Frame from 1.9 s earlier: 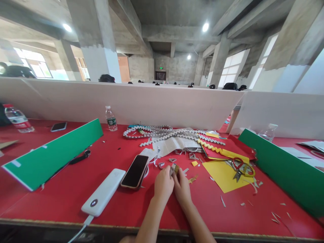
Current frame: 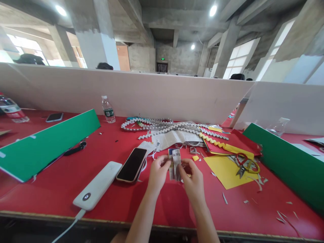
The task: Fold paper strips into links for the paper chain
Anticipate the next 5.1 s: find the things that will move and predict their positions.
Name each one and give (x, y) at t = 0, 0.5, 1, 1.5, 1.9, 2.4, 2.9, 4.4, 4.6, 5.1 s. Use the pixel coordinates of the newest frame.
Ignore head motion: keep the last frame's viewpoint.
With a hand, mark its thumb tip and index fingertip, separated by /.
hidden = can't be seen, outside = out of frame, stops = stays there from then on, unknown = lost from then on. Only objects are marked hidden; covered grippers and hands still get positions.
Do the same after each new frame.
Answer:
small folded printed paper strip: (175, 163) (175, 160) (176, 158) (174, 160) (174, 161) (169, 160) (169, 163) (172, 168) (170, 180) (169, 168)
left hand: (174, 159)/(174, 157) (175, 160)/(175, 157) (173, 159)/(173, 155) (171, 158)/(170, 155) (170, 159)/(168, 153) (171, 160)/(167, 152) (173, 162)/(169, 153) (172, 173)/(178, 163) (166, 171)/(171, 155) (162, 165)/(161, 150)
right hand: (180, 164)/(179, 162) (182, 163)/(182, 156) (180, 163)/(183, 153) (184, 160)/(182, 162) (183, 160)/(182, 162) (175, 164)/(176, 164) (179, 160)/(174, 166) (173, 170)/(172, 169) (173, 180)/(172, 180) (188, 168)/(188, 162)

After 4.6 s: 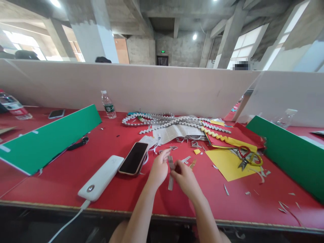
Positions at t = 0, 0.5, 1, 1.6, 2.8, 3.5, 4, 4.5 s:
small folded printed paper strip: (171, 173) (170, 162) (173, 163) stops
newspaper sheet: (176, 133) (176, 133) (176, 133) (176, 133) (176, 133) (177, 123) (175, 126) (174, 128)
left hand: (167, 164)/(171, 148) (162, 158)/(162, 144) (174, 172)/(177, 161) (147, 156)/(132, 144) (175, 151)/(174, 147) (163, 136)/(160, 126) (160, 132)/(158, 126) (157, 136)/(154, 136)
right hand: (174, 172)/(173, 173) (189, 161)/(189, 155) (190, 167)/(189, 168) (175, 172)/(174, 165) (183, 144)/(181, 137) (184, 135)/(180, 127) (167, 138)/(167, 133) (170, 137)/(168, 133)

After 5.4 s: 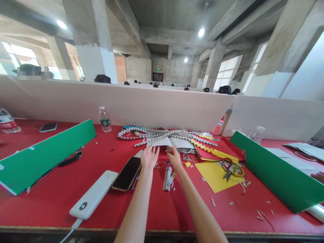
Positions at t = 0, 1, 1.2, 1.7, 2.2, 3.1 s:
newspaper sheet: (170, 142) (171, 145) (164, 158) (170, 150) (168, 157) (164, 158)
left hand: (149, 146)/(152, 141) (148, 144)/(151, 144) (140, 150)/(145, 148) (151, 154)/(152, 145) (153, 148)/(155, 146) (152, 153)/(150, 146)
right hand: (169, 150)/(167, 145) (180, 147)/(181, 147) (183, 154)/(185, 152) (202, 159)/(205, 156) unknown

